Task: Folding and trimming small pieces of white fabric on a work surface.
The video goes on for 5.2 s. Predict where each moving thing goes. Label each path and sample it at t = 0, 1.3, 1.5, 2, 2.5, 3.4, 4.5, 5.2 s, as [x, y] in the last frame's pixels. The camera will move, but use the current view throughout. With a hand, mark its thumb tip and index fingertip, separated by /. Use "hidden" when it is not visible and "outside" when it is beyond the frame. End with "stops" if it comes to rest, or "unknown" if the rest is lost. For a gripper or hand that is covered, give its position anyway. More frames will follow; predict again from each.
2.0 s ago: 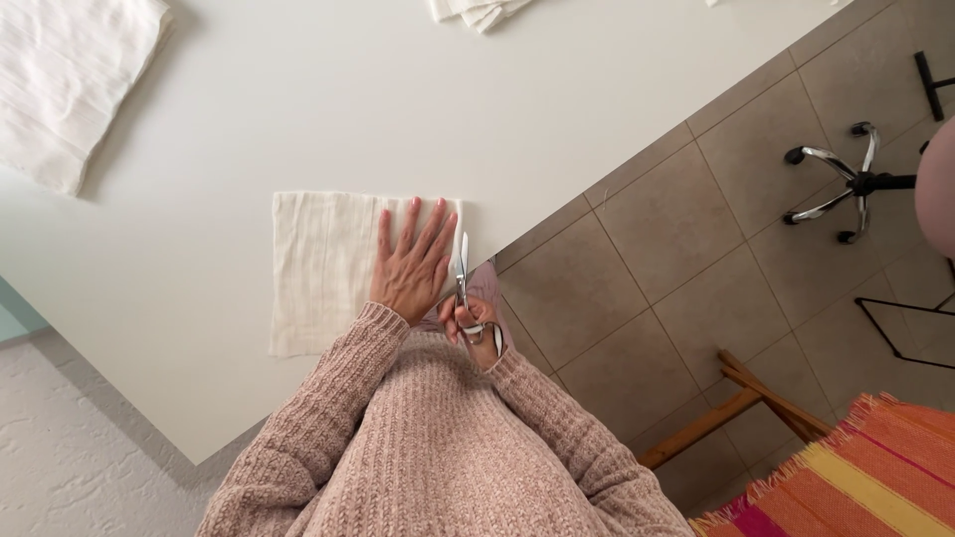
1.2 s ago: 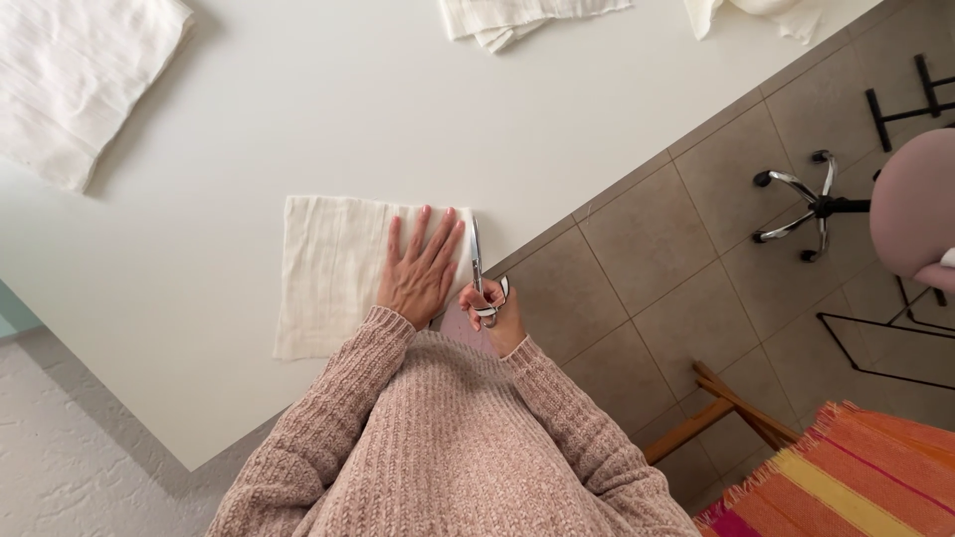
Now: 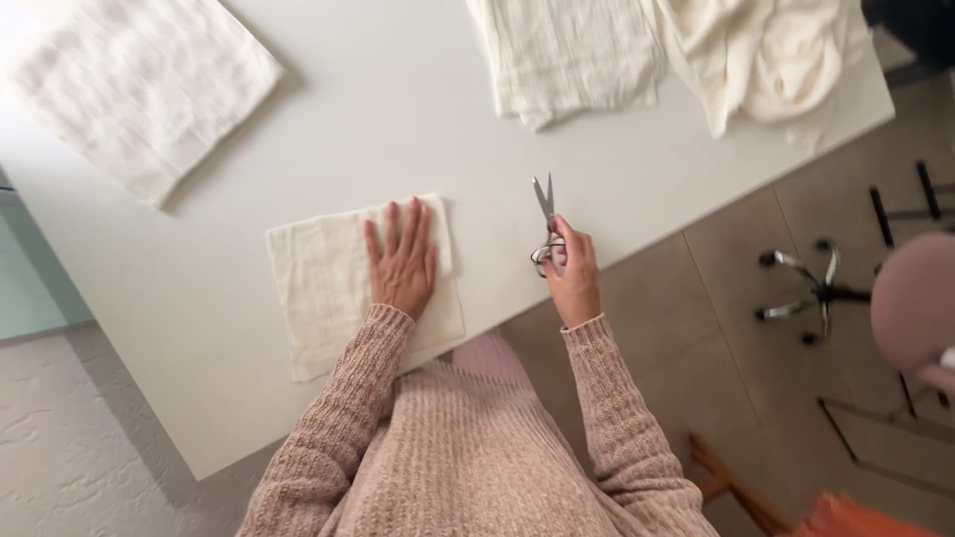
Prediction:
metal scissors: [551, 227] hidden hidden outside outside [466, 164] [524, 195] [524, 195]
folded white fabric square: [366, 286] [143, 143] [30, 71] outside [28, 61] stops
white fabric strip: [570, 48] [570, 48] [570, 48] [570, 48] [570, 48] [475, 50] [508, 46] [195, 261]
left hand: [432, 243]/[428, 204] [18, 142]/outside outside outside outside [419, 107]/[390, 87] outside [122, 177]/[95, 117]
right hand: [545, 259]/[558, 215] [170, 47]/[155, 2] outside outside outside [469, 181]/[467, 168] outside/[618, 21] [274, 296]/[282, 284]

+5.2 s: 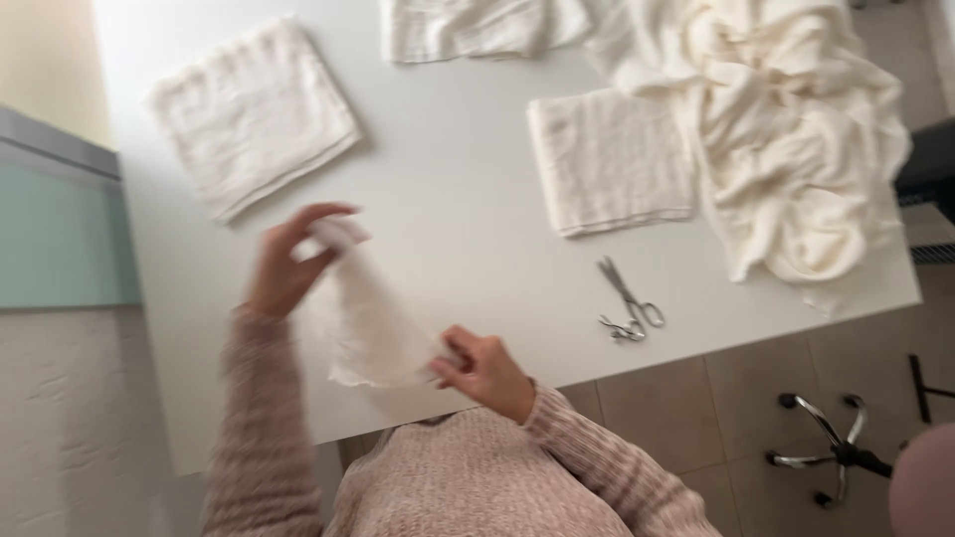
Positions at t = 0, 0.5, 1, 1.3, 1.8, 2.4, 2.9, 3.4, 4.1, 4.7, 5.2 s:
white fabric strip: [373, 321] [420, 301] [419, 287] [426, 288] [424, 291] [442, 288] [381, 303] [384, 314] [394, 320] [384, 315] [383, 317]
left hand: [351, 248]/[355, 203] [460, 312]/[465, 278] [335, 311]/[345, 300] [350, 354]/[348, 352] [355, 351]/[347, 353] [378, 286]/[370, 249] [313, 291]/[305, 258] [302, 278]/[278, 245] [308, 276]/[284, 245] [299, 289]/[275, 259] [293, 297]/[268, 268]
right hand: [433, 365]/[438, 355] [499, 325]/[509, 295] [433, 311]/[445, 277] [361, 356]/[371, 339] [487, 266]/[497, 263] [613, 341]/[620, 346] [473, 311]/[492, 275] [493, 341]/[507, 305] [484, 342]/[492, 306] [478, 304]/[491, 265] [483, 280]/[493, 243]

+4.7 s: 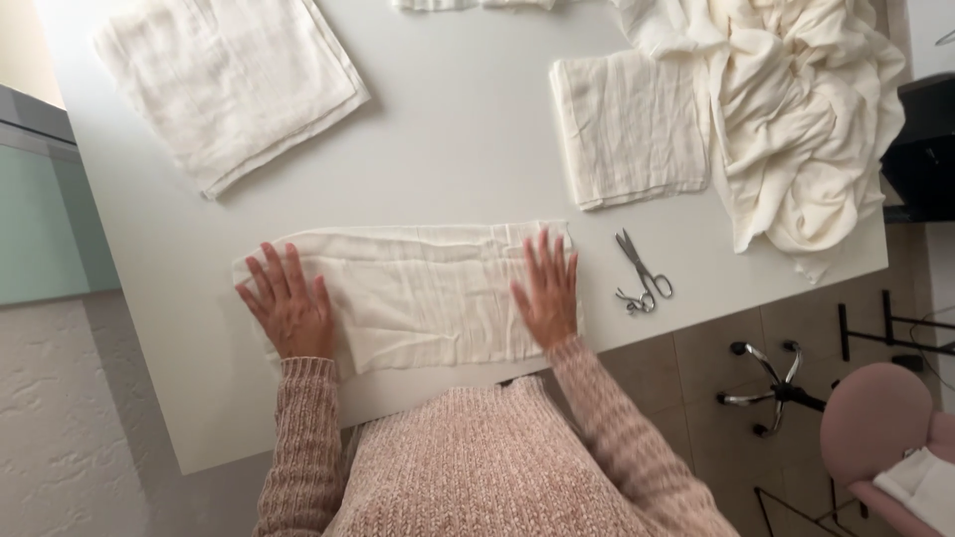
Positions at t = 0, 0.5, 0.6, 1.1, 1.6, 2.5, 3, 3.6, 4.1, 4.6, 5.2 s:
white fabric strip: [413, 295] [411, 297] [411, 296] [414, 297] [418, 298] [415, 288] [412, 298] [386, 335] [345, 299] [307, 310] [309, 306]
left hand: [318, 274]/[288, 242] [312, 282]/[281, 252] [314, 284]/[282, 253] [328, 315]/[300, 282] [512, 345]/[510, 336] [569, 310]/[565, 310] [542, 317]/[535, 308] [508, 353]/[513, 344] [290, 371]/[299, 365] [273, 382]/[284, 378] [237, 391]/[256, 394]
right hand: [510, 278]/[522, 238] [511, 253]/[521, 215] [509, 252]/[519, 212] [523, 285]/[530, 247] [581, 230]/[575, 217] [569, 205]/[563, 193] [553, 208]/[543, 197] [470, 197]/[460, 190] [245, 246]/[237, 237] [219, 240]/[213, 235] [213, 239]/[210, 234]

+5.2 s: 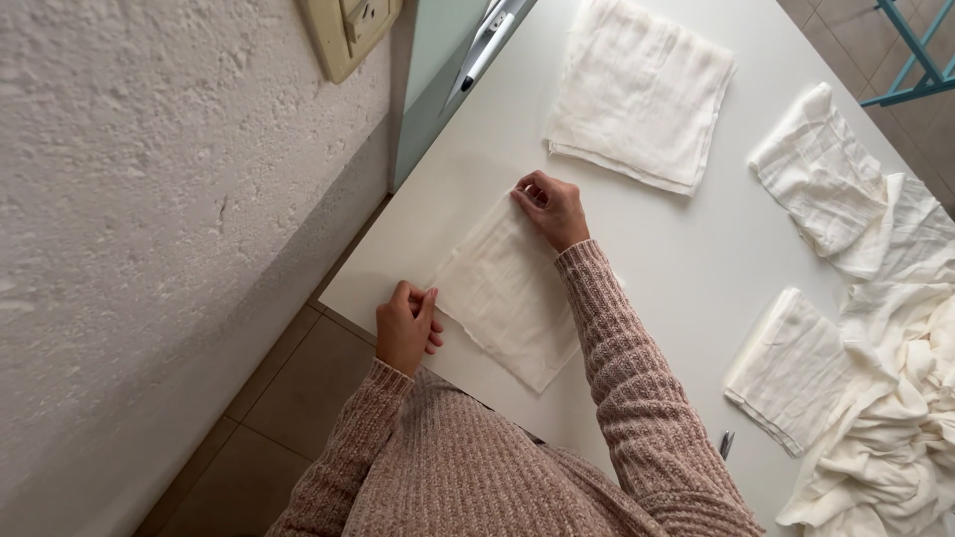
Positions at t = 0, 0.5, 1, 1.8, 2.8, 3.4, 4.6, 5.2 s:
white fabric strip: [519, 292] [518, 290] [518, 284] [521, 287] [558, 289] [569, 293] [584, 317] [601, 332]
left hand: [432, 290]/[429, 304] [499, 321]/[491, 321] [430, 280]/[420, 291] [432, 283]/[420, 295] [525, 240]/[540, 207] [510, 259]/[517, 218] [563, 328]/[582, 299] [494, 345]/[476, 343]
right hand: [514, 191]/[518, 187] [516, 190]/[517, 185] [517, 188]/[519, 181] [518, 190]/[524, 184] [601, 284]/[610, 264] [488, 262]/[515, 222] [564, 312]/[594, 287] [613, 333]/[645, 310]

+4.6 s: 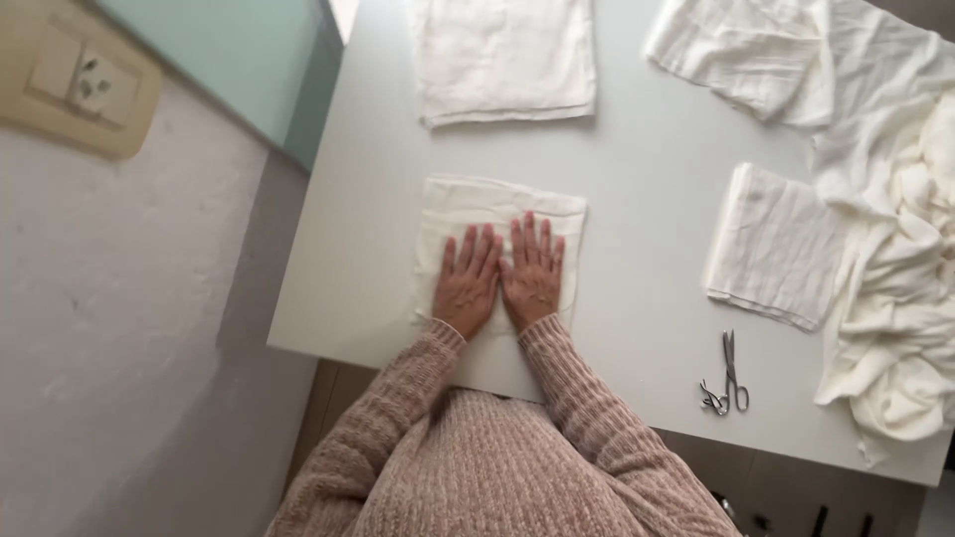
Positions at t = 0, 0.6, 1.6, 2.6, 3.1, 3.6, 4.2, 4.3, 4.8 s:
white fabric strip: [500, 257] [528, 263] [533, 265] stops
left hand: [498, 272]/[502, 238] [450, 314]/[431, 320] [436, 316]/[427, 317] [466, 280]/[447, 272] [461, 281]/[443, 270] [459, 282]/[439, 269] [524, 251]/[519, 216] [522, 255]/[518, 217] [522, 265]/[521, 228]
right hand: [496, 256]/[512, 220] [549, 256]/[572, 220] [549, 252]/[571, 218] [549, 253]/[571, 219] [548, 253]/[570, 220] [548, 255]/[570, 222] [546, 258]/[568, 226] [546, 258]/[568, 224] [548, 269]/[571, 236]

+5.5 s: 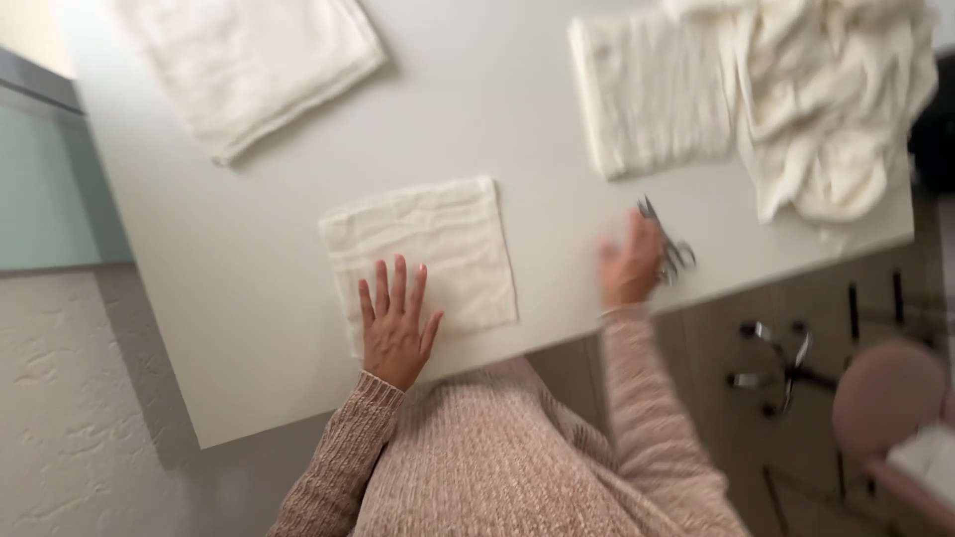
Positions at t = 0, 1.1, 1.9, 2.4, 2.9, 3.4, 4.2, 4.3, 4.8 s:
metal scissors: [666, 243] [618, 370] [614, 354] [614, 356] [596, 358] [609, 362] [606, 363] [609, 365] [620, 356]
white fabric strip: [422, 268] [479, 276] [485, 280] [485, 280] [488, 297] [490, 301] [498, 313] stops
left hand: [440, 306]/[427, 263] [528, 289]/[522, 254] [532, 291]/[525, 255] [534, 292]/[528, 256] [537, 309]/[532, 272] [535, 314]/[529, 277] [543, 336]/[539, 299] [542, 338]/[538, 301] [544, 352]/[545, 315]
right hand: [592, 241]/[620, 211] [569, 386]/[548, 367] [566, 356]/[532, 356] [559, 355]/[540, 365] [558, 360]/[520, 369] [562, 367]/[539, 376] [559, 369]/[538, 379] [560, 372]/[540, 382] [571, 362]/[540, 369]

